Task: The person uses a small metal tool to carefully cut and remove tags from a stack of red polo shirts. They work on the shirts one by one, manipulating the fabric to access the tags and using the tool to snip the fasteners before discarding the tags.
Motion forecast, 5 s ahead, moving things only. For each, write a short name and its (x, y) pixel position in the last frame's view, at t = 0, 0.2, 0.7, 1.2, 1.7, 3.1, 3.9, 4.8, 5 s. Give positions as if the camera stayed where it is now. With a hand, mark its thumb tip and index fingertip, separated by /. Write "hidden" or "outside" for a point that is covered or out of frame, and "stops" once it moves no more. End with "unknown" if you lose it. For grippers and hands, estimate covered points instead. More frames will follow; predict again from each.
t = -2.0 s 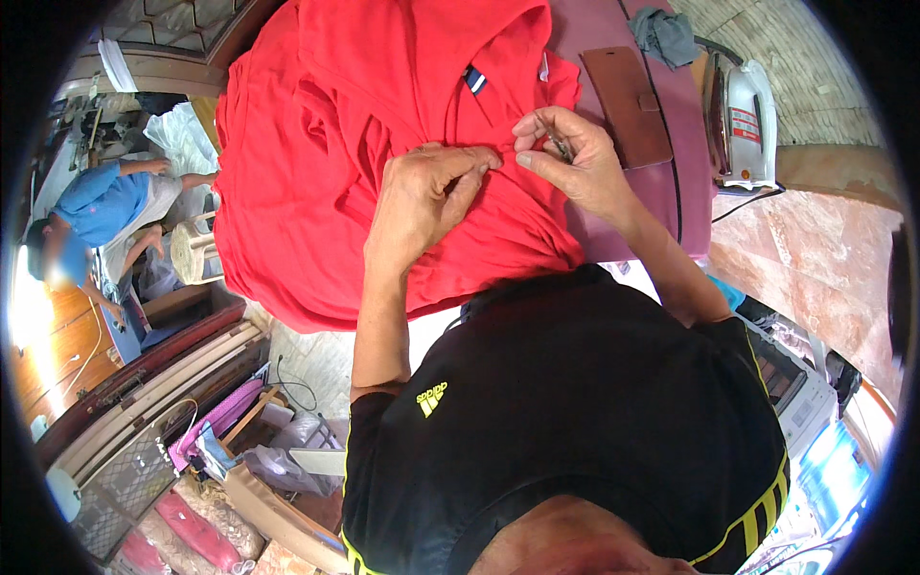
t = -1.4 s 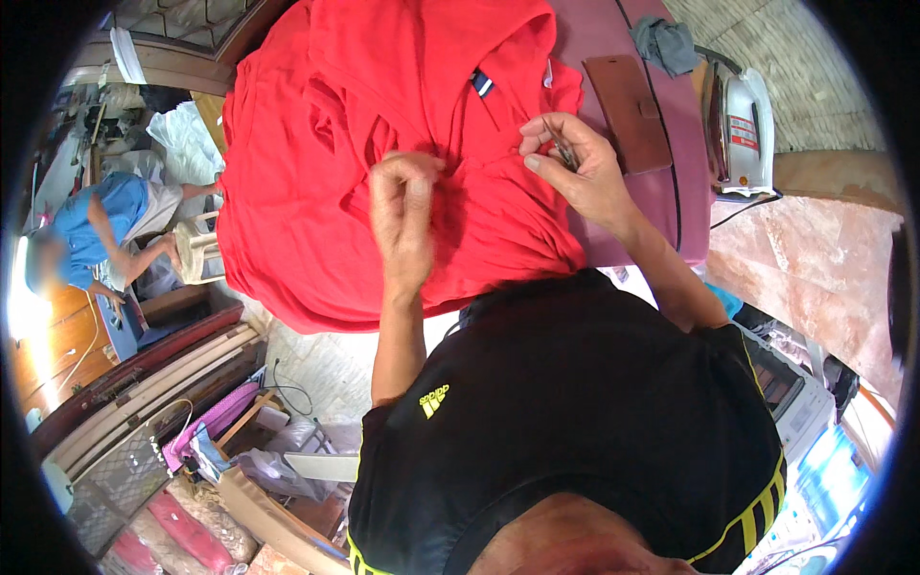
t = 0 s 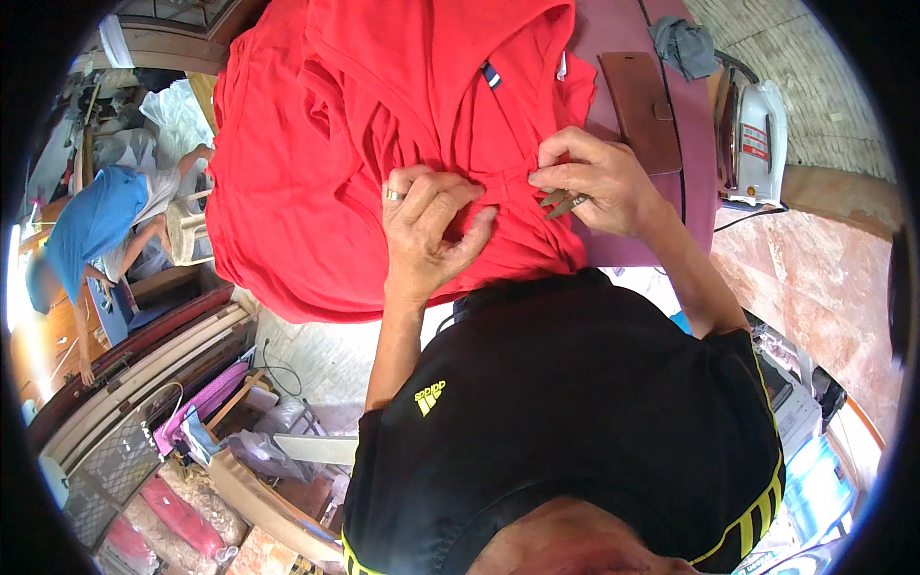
small metal thread snips: (563, 201) (559, 186) (506, 161) (581, 96) (446, 231) (559, 66) (533, 95) (493, 124) (497, 127)
red polo shirt: (457, 135) (455, 134) (447, 136) (445, 151) (468, 102) (479, 96) (437, 120) stops
left hand: (484, 210)/(480, 190) (498, 203)/(488, 177) (500, 183)/(496, 163) (468, 195)/(460, 183) (442, 137)/(430, 107) (487, 98)/(498, 90) (469, 143)/(465, 116) (447, 136)/(451, 132) (443, 135)/(443, 133)
right hand: (559, 190)/(539, 179) (551, 190)/(535, 175) (522, 172)/(508, 152) (528, 125)/(527, 95) (467, 224)/(450, 205) (540, 74)/(513, 95) (513, 111)/(511, 87) (501, 133)/(504, 119) (509, 132)/(504, 121)

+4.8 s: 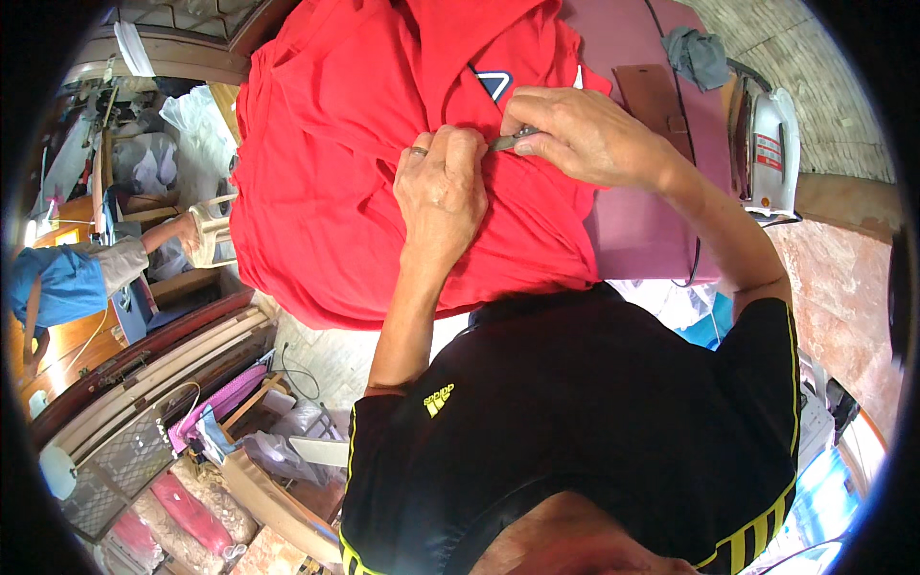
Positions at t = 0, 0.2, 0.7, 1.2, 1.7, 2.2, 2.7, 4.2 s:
small metal thread snips: (513, 139) (517, 142) (516, 117) (507, 99) (561, 164) (539, 168) (572, 143) (512, 136)
left hand: (469, 150)/(473, 147) (465, 150)/(465, 147) (324, 278)/(328, 275) (541, 203)/(522, 169) (501, 177)/(500, 176) (499, 181)/(507, 177) (421, 322)/(423, 316) (479, 136)/(472, 136)
right hand: (521, 149)/(524, 135) (529, 148)/(524, 136) (523, 126)/(512, 116) (521, 108)/(506, 98) (563, 178)/(548, 163) (548, 180)/(543, 164) (576, 157)/(560, 136) (525, 152)/(519, 131)

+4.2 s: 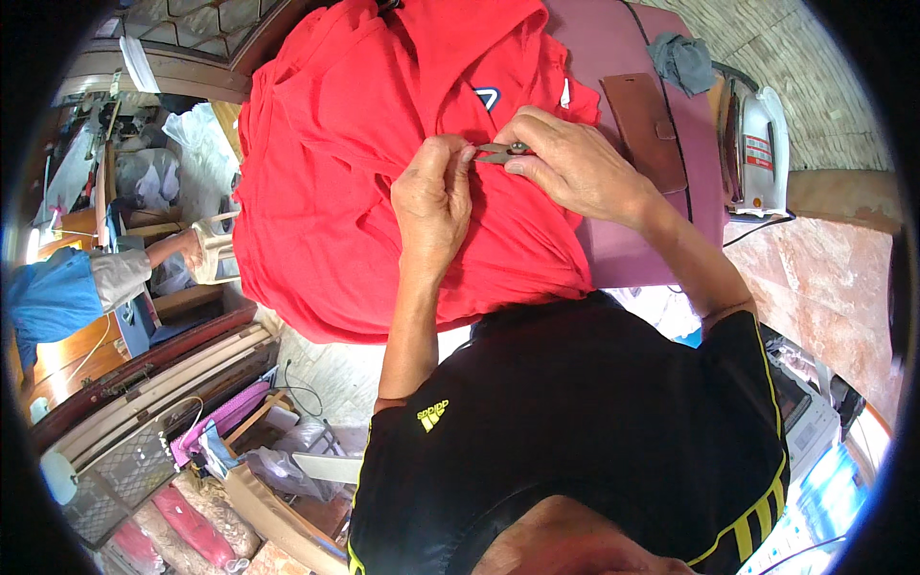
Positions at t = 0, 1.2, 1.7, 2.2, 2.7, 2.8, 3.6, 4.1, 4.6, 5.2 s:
small metal thread snips: (502, 151) (562, 197) (563, 174) (528, 181) (522, 180) (518, 181) (562, 159) (551, 153) (535, 156) (542, 144)
left hand: (470, 152)/(463, 152) (468, 214)/(477, 204) (506, 188)/(501, 174) (487, 178)/(482, 181) (488, 182)/(484, 183) (485, 184)/(481, 184) (492, 188)/(496, 173) (507, 181)/(503, 167) (511, 182)/(502, 167) (499, 175)/(500, 164)
right hand: (515, 165)/(509, 146) (556, 198)/(547, 189) (542, 193)/(542, 151) (544, 194)/(534, 173) (536, 195)/(528, 175) (532, 192)/(525, 175) (546, 178)/(538, 154) (517, 162)/(519, 158) (539, 172)/(530, 157) (538, 163)/(528, 151)

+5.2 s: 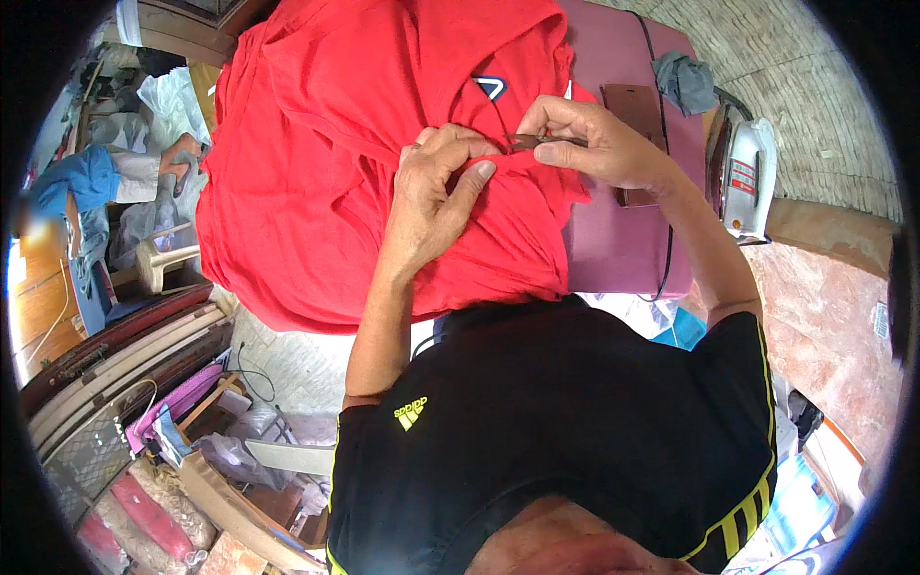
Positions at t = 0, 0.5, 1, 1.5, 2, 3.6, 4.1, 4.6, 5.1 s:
small metal thread snips: (540, 142) (522, 151) (556, 138) (516, 147) (535, 185) hidden hidden (537, 138) (541, 130)
red polo shirt: (457, 141) (455, 140) (456, 139) (457, 141) (440, 150) (445, 276) (445, 276) (449, 155) (439, 142)
left hand: (493, 169)/(494, 157) (488, 152)/(491, 147) (483, 153)/(487, 148) (478, 150)/(486, 147) (470, 193)/(471, 185) (470, 396)/(485, 381) (502, 391)/(524, 376) (562, 372)/(573, 370) (496, 185)/(484, 165)
right hand: (535, 161)/(525, 148) (499, 173)/(509, 132) (530, 153)/(536, 125) (517, 162)/(521, 143) (534, 187)/(519, 171) unknown

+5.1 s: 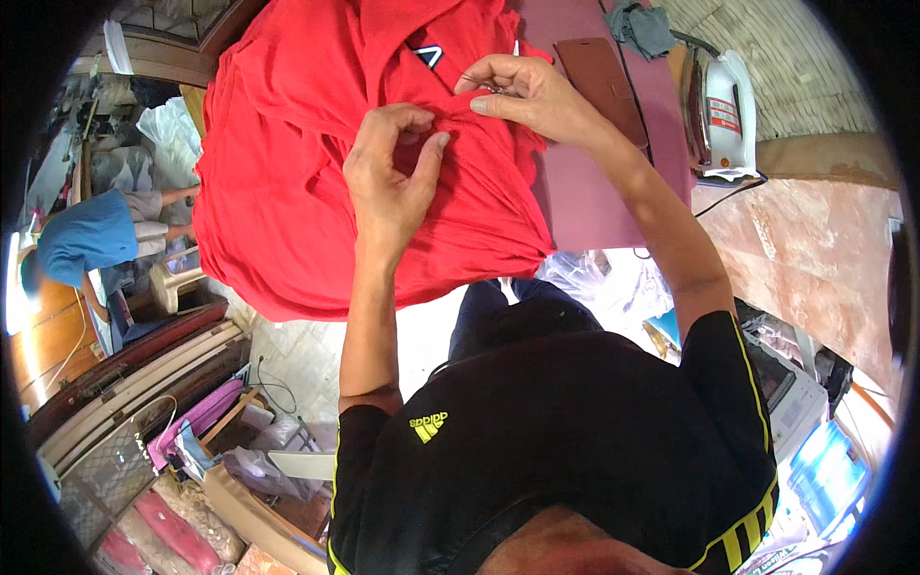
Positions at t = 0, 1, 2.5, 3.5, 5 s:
small metal thread snips: (493, 88) (521, 151) (535, 111) (501, 168) (578, 137)
red polo shirt: (410, 122) (420, 123) (422, 118) (404, 128) (430, 108)
left hand: (451, 141)/(435, 122) (455, 150)/(449, 133) (452, 138)/(448, 126) (408, 148)/(404, 143) (484, 79)/(501, 71)
right hand: (472, 105)/(457, 87) (516, 155)/(500, 139) (509, 112)/(508, 91) (471, 176)/(473, 154) (540, 136)/(535, 119)

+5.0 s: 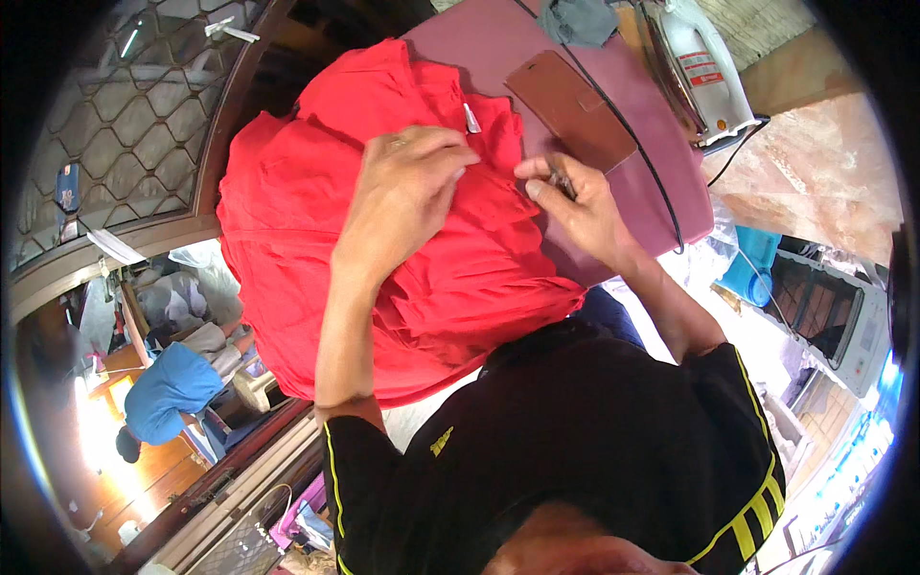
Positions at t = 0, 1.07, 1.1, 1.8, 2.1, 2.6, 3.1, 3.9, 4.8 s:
small metal thread snips: (561, 180) (528, 117) (518, 120) (452, 174) (454, 157) (468, 167) (433, 238) (423, 192) (440, 247)
red polo shirt: (420, 194) (416, 194) (410, 200) (381, 227) (380, 226) (380, 231) (379, 246) (382, 240) (388, 239)
left hand: (445, 172)/(456, 158) (471, 187)/(471, 150) (470, 189)/(469, 150) (418, 258)/(408, 234) (436, 240)/(403, 227) (400, 247)/(406, 249) (394, 247)/(402, 246) (445, 260)/(433, 239) (413, 262)/(406, 267)
right hand: (524, 196)/(513, 178) (492, 150)/(491, 151) (484, 154)/(483, 155) (445, 200)/(413, 201) (436, 188)/(415, 182) (447, 200)/(422, 180) (444, 248)/(434, 227) (433, 197)/(422, 193) (460, 244)/(441, 234)

